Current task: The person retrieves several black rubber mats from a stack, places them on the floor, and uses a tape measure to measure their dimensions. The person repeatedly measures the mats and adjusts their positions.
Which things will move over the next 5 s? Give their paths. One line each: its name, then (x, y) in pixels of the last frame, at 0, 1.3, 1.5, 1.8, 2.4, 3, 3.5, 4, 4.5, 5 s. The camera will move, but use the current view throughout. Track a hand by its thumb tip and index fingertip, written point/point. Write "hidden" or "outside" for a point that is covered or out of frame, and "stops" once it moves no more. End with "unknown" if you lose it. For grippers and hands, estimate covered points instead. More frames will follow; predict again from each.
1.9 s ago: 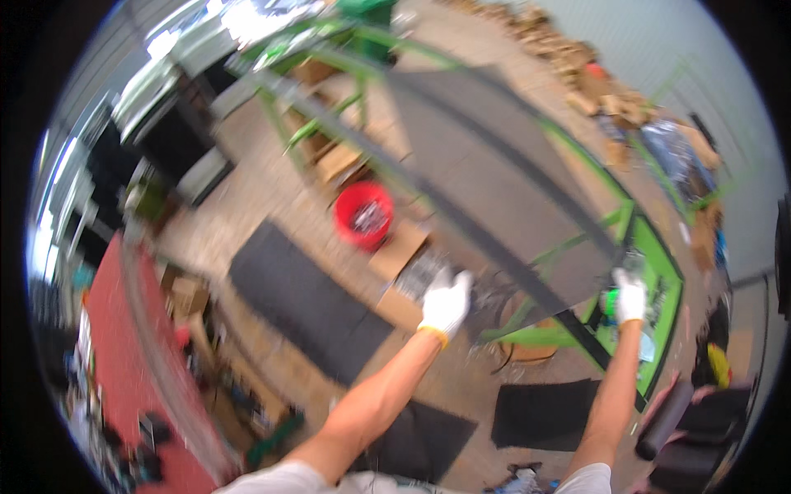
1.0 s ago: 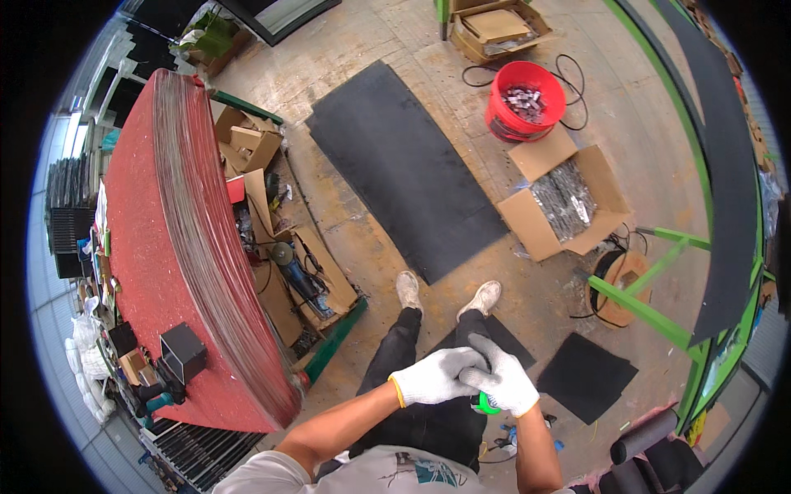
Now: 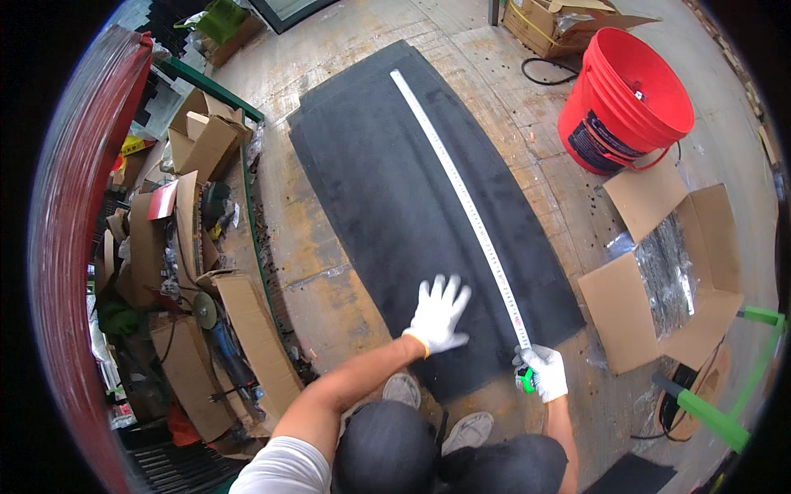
green tape measure: (526, 379) (521, 337) (522, 341) (521, 340) (516, 344) (474, 371) (542, 309) (460, 377) (477, 367) (440, 349)
black mesh mat: (423, 198) (423, 198) (423, 198) (423, 198) (423, 198) (425, 209) (426, 212) (406, 235) (406, 235) (419, 236)
left hand: (465, 332)/(464, 286) (439, 302)/(431, 258) (438, 301)/(429, 257) (438, 301)/(429, 257) (417, 300)/(410, 266) (394, 324)/(377, 328) (382, 326)/(383, 328) (400, 359)/(400, 346) (371, 345)/(367, 338) (358, 318)/(358, 315)
right hand: (524, 351)/(518, 352) (516, 305)/(514, 321) (519, 312)/(520, 326) (518, 310)/(520, 327) (512, 316)/(509, 324) (469, 345)/(467, 350) (541, 279)/(547, 273) (438, 362)/(444, 362) (447, 358)/(456, 363) (412, 342)/(422, 340)

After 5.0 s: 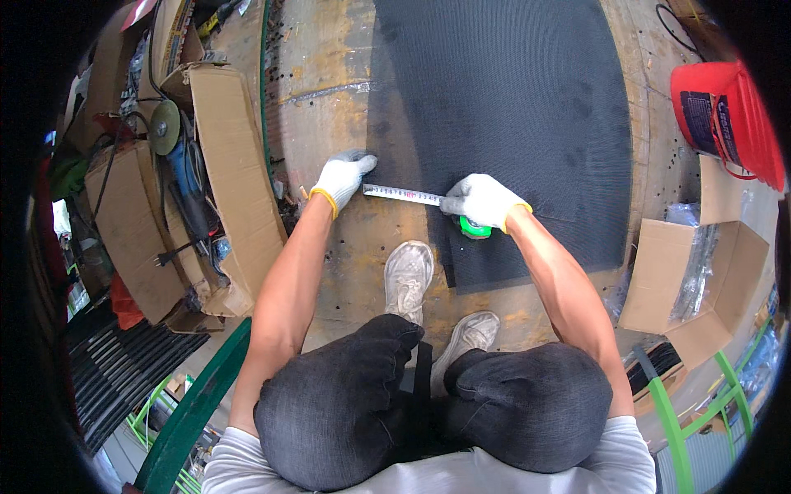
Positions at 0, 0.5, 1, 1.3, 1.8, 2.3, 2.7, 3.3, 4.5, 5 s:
green tape measure: (475, 225) (524, 232) (594, 240) (594, 241) (549, 267) (526, 252) (475, 261) (564, 245) (593, 231) (590, 232)
black mesh mat: (488, 84) (488, 84) (484, 85) (482, 81) (476, 79) (481, 80) (488, 55) (486, 63) (451, 76) (456, 65)
left hand: (375, 157)/(372, 154) (362, 157)/(360, 153) (356, 154)/(354, 149) (356, 155)/(355, 151) (361, 156)/(361, 153) (368, 156)/(363, 152) (451, 248)/(451, 227) (356, 146)/(353, 147) (336, 142)/(338, 137) (339, 144)/(342, 140)
right hand: (446, 205)/(453, 205) (502, 210)/(516, 209) (575, 219)/(589, 230) (573, 220)/(588, 232) (527, 245)/(536, 253) (500, 227)/(511, 235) (449, 232)/(459, 242) (542, 225)/(543, 232) (575, 209)/(587, 217) (576, 212)/(586, 219)

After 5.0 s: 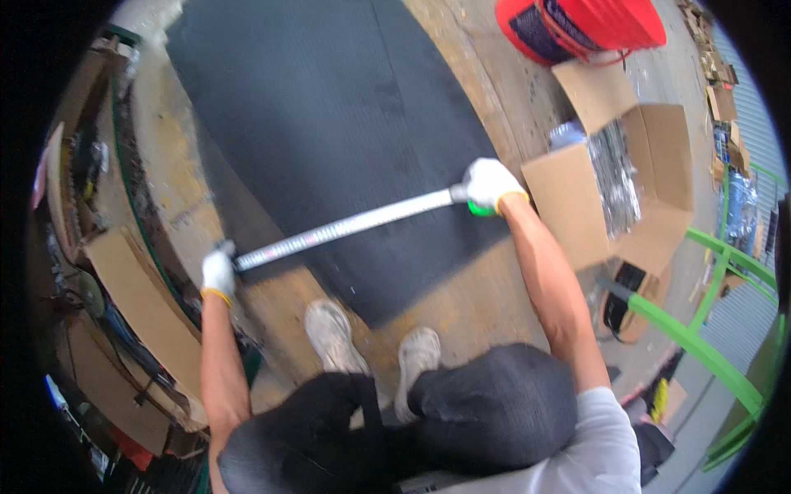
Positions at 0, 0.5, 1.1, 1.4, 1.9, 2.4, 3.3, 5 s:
green tape measure: (481, 206) (490, 239) (463, 227) (457, 235) (376, 319) (442, 84) (428, 324) (415, 354)
black mesh mat: (294, 121) (293, 96) (296, 97) (292, 92) (331, 99) (319, 105) (358, 161) (358, 161)
left hand: (230, 242)/(232, 236) (228, 237)/(237, 232) (237, 242)/(240, 237) (230, 238)/(233, 235) (188, 143)/(166, 127) (307, 219)/(287, 176) (294, 233)/(291, 216) (413, 342)/(406, 331)
right hand: (456, 197)/(472, 196) (461, 231)/(460, 228) (439, 195)/(426, 195) (429, 207)/(421, 212) (350, 311)/(344, 300) (443, 60)/(445, 73) (410, 293)/(421, 273) (410, 304)/(402, 298)

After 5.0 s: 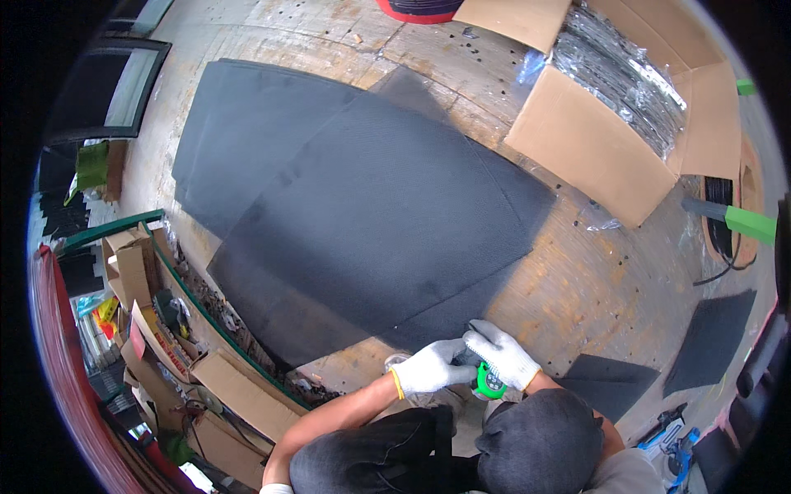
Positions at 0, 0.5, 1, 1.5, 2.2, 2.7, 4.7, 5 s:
green tape measure: (489, 382) (489, 392) (491, 379) (537, 371) (519, 304) (526, 309) hidden hidden
black mesh mat: (371, 220) (371, 220) (371, 220) (371, 220) (371, 220) (371, 220) (170, 384) hidden
left hand: (477, 373)/(475, 361) (473, 364)/(468, 359) (478, 381)/(476, 357) (365, 231)/(364, 227) (417, 249)/(402, 193) (410, 245)/(397, 188) (359, 425)/(387, 410) (373, 463)/(407, 458)
right hand: (469, 335)/(473, 325) (462, 374)/(461, 335) (466, 336)/(468, 330) (518, 351)/(517, 354) (512, 269)/(507, 281) (521, 274)/(520, 295) unknown

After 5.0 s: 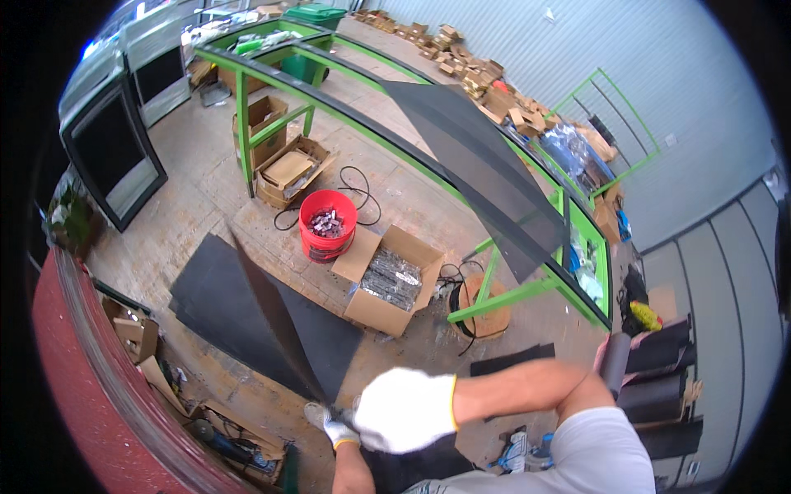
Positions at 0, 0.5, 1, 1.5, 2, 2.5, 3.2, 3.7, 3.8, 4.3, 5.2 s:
green tape measure: (443, 415) (625, 378) (593, 285) (526, 305) (551, 347) (472, 432) (429, 456) (462, 432) (463, 419) (371, 400) (381, 411)
black mesh mat: (279, 327) (429, 203) (563, 136) (496, 173) (486, 178) (486, 178) (486, 178) (486, 178) hidden hidden hidden
left hand: (322, 405)/(333, 399) (228, 296)/(241, 276) (416, 57)/(411, 49) (412, 143)/(404, 150) (358, 348)/(348, 354) (344, 420)/(338, 419) (416, 447)/(407, 444) (237, 381)/(241, 384) (187, 352)/(194, 353) (274, 347)/(276, 350) (260, 348)/(255, 349)
right hand: (365, 435)/(383, 422) (602, 352)/(619, 345) (590, 254)/(595, 274) (524, 276)/(525, 286) (528, 333)/(518, 340) (450, 430)/(430, 417) (398, 461)/(384, 427) (447, 436)/(451, 438) (452, 425)/(455, 428) (361, 393)/(363, 396) (371, 403)/(372, 405)

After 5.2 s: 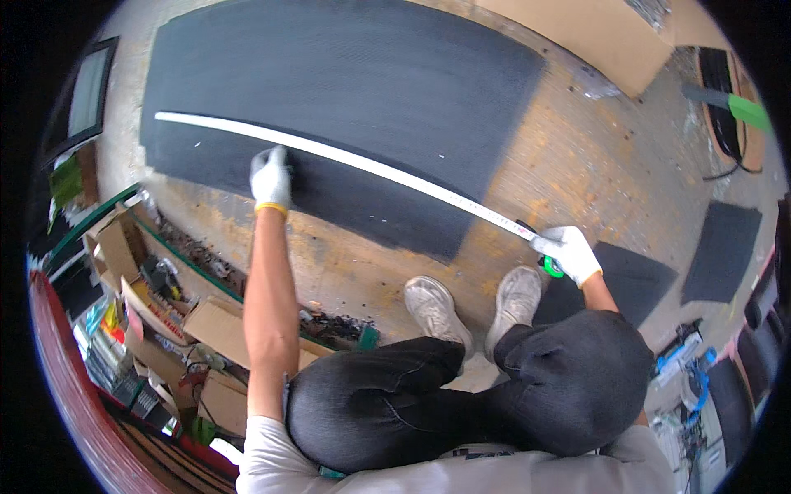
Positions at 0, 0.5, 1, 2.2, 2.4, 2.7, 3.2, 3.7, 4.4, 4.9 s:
green tape measure: (551, 266) (552, 259) (543, 254) (474, 205) (510, 264) (563, 369) (594, 458) (541, 488) (565, 267) (464, 162)
black mesh mat: (340, 105) (340, 105) (340, 105) (323, 94) (365, 100) (654, 216) (641, 332) (571, 336) (639, 299) (639, 299)
left hand: (279, 146)/(276, 149) (292, 149)/(289, 154) (282, 150)/(282, 151) (287, 183)/(287, 176) (285, 154)/(286, 146) (393, 44)/outside (560, 110)/(589, 85) (544, 10)/outside (311, 171)/(293, 152) (379, 233)/(356, 202)
right hand: (535, 244)/(535, 245) (534, 237)/(538, 244) (525, 232)/(527, 238) (473, 156)/(482, 159) (544, 186)/(552, 187) (657, 352)/(669, 347) (618, 441)/(611, 446) (558, 478)/(569, 473) (559, 250)/(555, 231) (446, 129)/(450, 120)

